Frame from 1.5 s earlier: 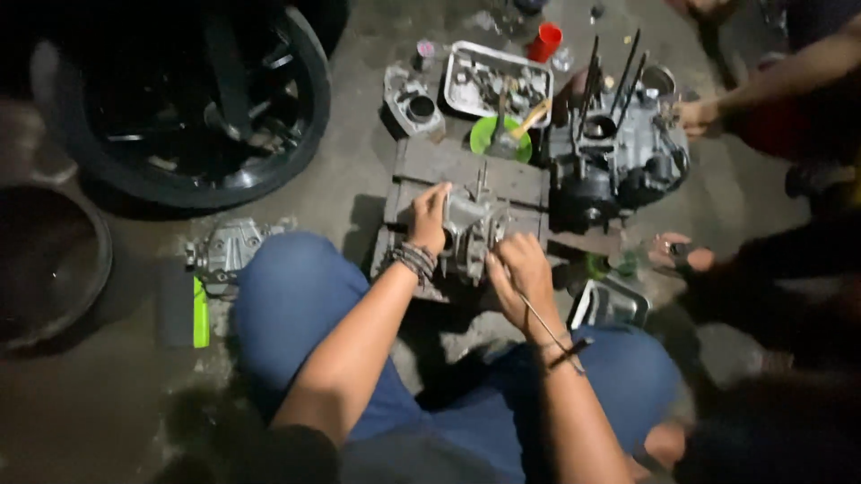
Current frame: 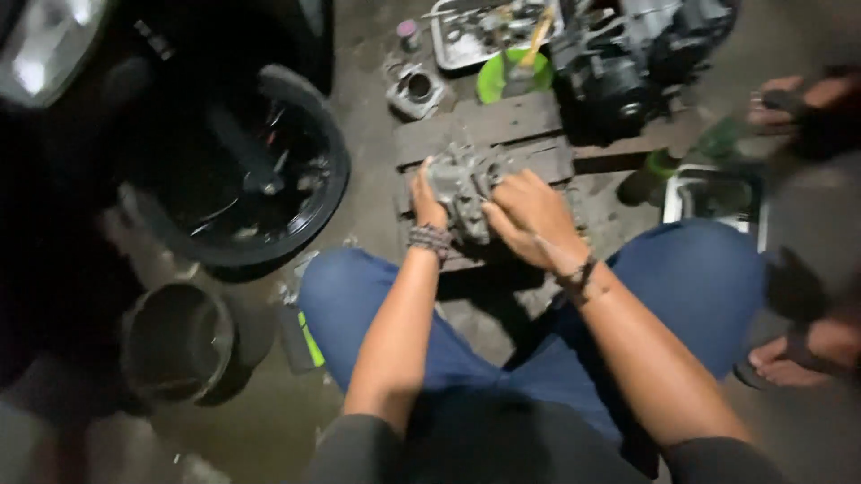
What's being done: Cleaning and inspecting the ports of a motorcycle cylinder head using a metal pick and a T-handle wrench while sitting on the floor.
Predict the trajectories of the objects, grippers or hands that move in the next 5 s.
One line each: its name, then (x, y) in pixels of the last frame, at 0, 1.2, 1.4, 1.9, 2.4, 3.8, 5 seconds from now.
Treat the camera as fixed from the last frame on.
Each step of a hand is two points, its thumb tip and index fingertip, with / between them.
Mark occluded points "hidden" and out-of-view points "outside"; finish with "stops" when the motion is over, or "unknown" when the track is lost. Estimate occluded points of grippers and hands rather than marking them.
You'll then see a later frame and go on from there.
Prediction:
silver motorcycle cylinder head: (464, 196) (450, 166) (439, 183) (447, 181) (451, 202) (474, 194) (490, 193)
metal T-handle wrench: (556, 254) (617, 172) (608, 178) (635, 167) (626, 199) (536, 274) (596, 253)
left hand: (426, 160)/(432, 154) (429, 189)/(404, 170) (431, 182)/(409, 165) (414, 208)/(396, 197) (427, 185)/(414, 180) (442, 178)/(434, 173) (490, 218)/(466, 169)
right hand: (483, 209)/(501, 217) (571, 145)/(550, 168) (554, 153)/(533, 161) (589, 124)/(561, 132) (583, 159)/(546, 145) (513, 222)/(505, 196) (532, 219)/(520, 205)

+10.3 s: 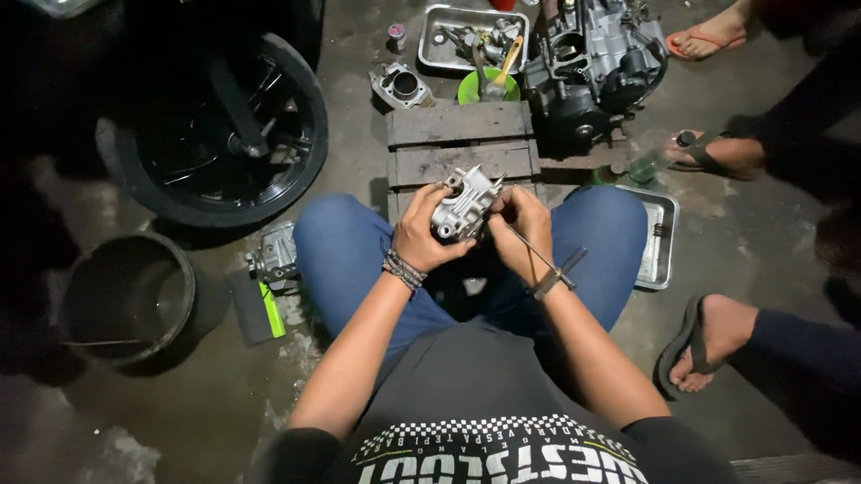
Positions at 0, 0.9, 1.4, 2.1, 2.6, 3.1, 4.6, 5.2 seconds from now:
right hand: (495, 218)/(495, 212) (495, 231)/(493, 226) (496, 225)/(497, 221) (500, 221)/(499, 216) (492, 225)/(492, 220) (489, 222)/(485, 217) (499, 218)/(496, 217) (487, 234)/(484, 227)

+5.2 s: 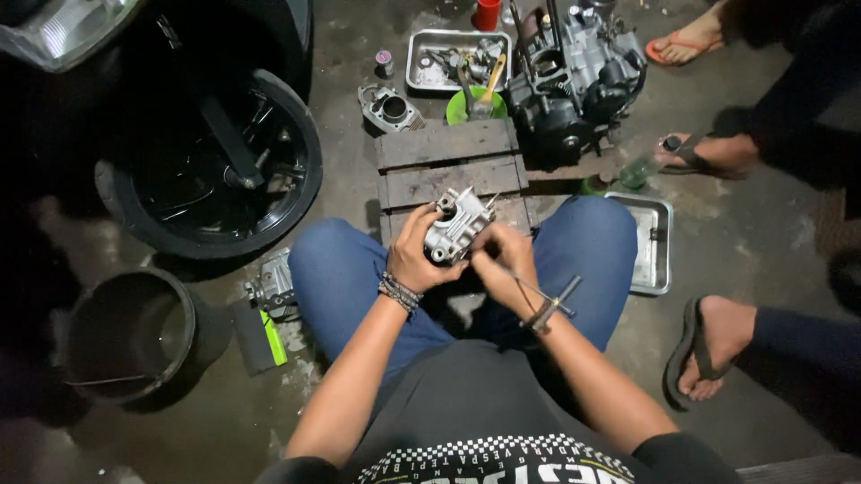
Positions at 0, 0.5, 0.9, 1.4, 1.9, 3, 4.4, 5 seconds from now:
silver motorcycle cylinder head: (459, 226) (459, 225) (460, 226) (465, 231) (466, 234) (462, 209) (455, 209) (455, 209)
metal T-handle wrench: (529, 285) (542, 270) (533, 289) (534, 289) (543, 282) (538, 239) (519, 223) (523, 222)
left hand: (471, 263)/(443, 214) (472, 264)/(444, 214) (472, 262)/(443, 214) (474, 269)/(445, 225) (468, 271)/(447, 220) (454, 192)/(442, 188) (415, 177)/(434, 190) (425, 182)/(436, 192)
right hand: (479, 254)/(476, 248) (487, 247)/(485, 242) (490, 251)/(487, 248) (493, 253)/(491, 252) (498, 251)/(497, 248) (494, 217)/(487, 211) (493, 203)/(487, 199) (487, 207)/(484, 205)

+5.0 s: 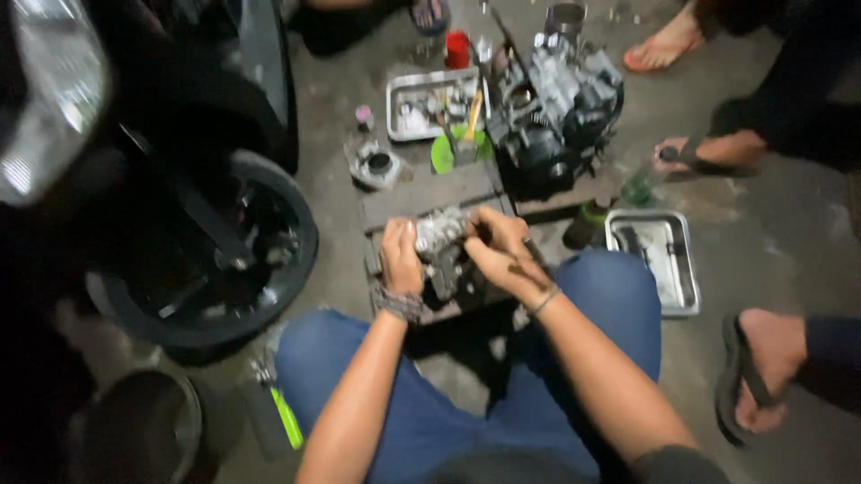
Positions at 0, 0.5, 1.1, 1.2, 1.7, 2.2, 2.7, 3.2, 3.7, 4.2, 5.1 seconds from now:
metal T-handle wrench: (513, 250) (511, 269) (504, 269) (502, 273) (508, 274) (509, 273) (513, 278) (517, 273) (524, 267) stops
left hand: (409, 225)/(423, 231) (412, 230)/(428, 242) (412, 232)/(428, 242) (410, 231)/(426, 243) (411, 232)/(428, 243) (409, 231)/(419, 238) (418, 234)/(425, 259) (409, 231)/(421, 248) (406, 230)/(421, 243) stops
right hand: (474, 241)/(470, 239) (471, 257)/(463, 253) (472, 253)/(463, 247) (466, 257)/(459, 252) (477, 253)/(472, 248) (464, 256)/(461, 252) (481, 253)/(475, 253) (477, 249)/(470, 245) (478, 247)/(470, 245) (475, 245)/(467, 243) (480, 249)/(476, 246)

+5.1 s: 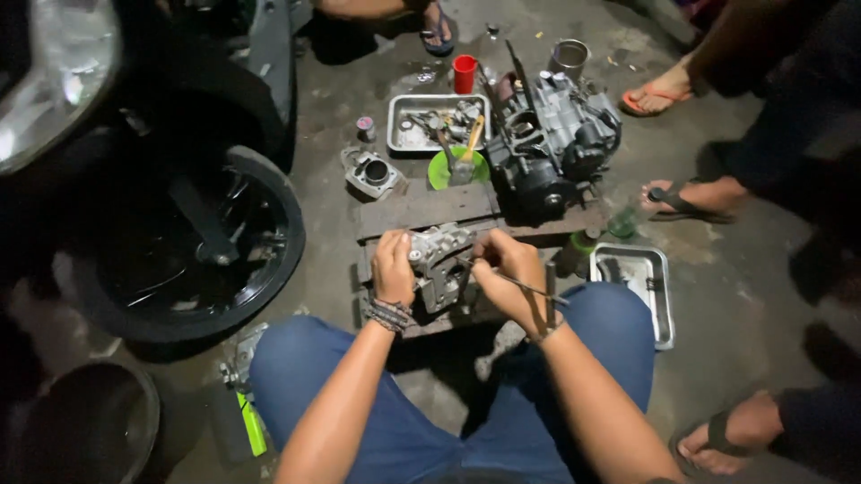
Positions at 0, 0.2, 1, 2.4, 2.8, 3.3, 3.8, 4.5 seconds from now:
metal T-handle wrench: (523, 285) (518, 289) (505, 287) (512, 296) (511, 289) (531, 266) (518, 277) (515, 280)

